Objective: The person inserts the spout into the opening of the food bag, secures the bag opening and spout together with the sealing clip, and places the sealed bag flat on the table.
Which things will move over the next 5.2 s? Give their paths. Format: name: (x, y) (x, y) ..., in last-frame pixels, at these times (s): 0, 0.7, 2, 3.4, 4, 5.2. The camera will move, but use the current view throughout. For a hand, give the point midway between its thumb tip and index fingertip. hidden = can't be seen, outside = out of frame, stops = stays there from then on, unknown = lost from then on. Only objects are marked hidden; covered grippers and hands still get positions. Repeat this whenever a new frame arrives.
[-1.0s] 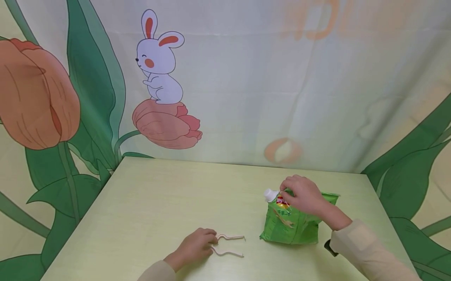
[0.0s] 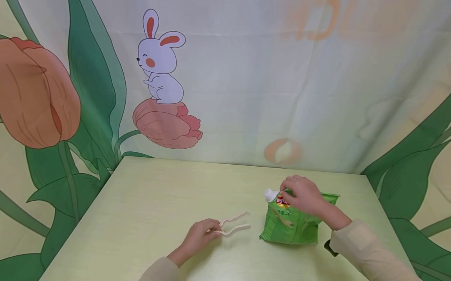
pale pink sealing clip: (229, 226) (241, 217) (252, 210) (268, 208) (272, 208) (273, 205)
left hand: (217, 224) (228, 216) (239, 211) (252, 204) (256, 201) (257, 198)

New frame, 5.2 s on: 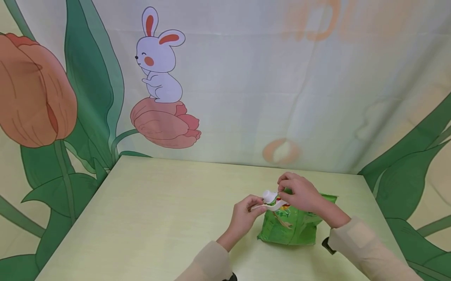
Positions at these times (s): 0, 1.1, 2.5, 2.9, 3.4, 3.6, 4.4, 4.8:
left hand: (256, 198) (259, 194) (259, 195) (264, 191) stops
right hand: (268, 189) (270, 189) (273, 191) (272, 193) (276, 193) (275, 192) stops

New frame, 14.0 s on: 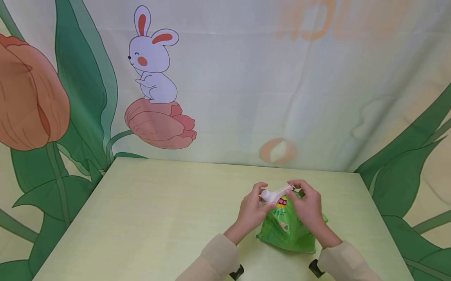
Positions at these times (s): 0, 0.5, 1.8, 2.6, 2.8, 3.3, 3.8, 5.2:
green chip bag: (290, 222) (290, 223) (291, 219) (281, 221) (279, 221) (275, 223) (272, 224) (269, 226)
white capped spout: (266, 195) (266, 195) (266, 192) (255, 190) (253, 191) (249, 192) (246, 193) (243, 196)
pale pink sealing clip: (277, 195) (277, 195) (273, 193) (259, 193) (256, 194) (253, 195) (250, 196) (246, 199)
left hand: (262, 188) (261, 187) (254, 194) (246, 193) (244, 192) (240, 193) (237, 195) (233, 198)
right hand: (275, 182) (275, 182) (299, 181) (283, 192) (280, 192) (276, 194) (274, 194) (271, 198)

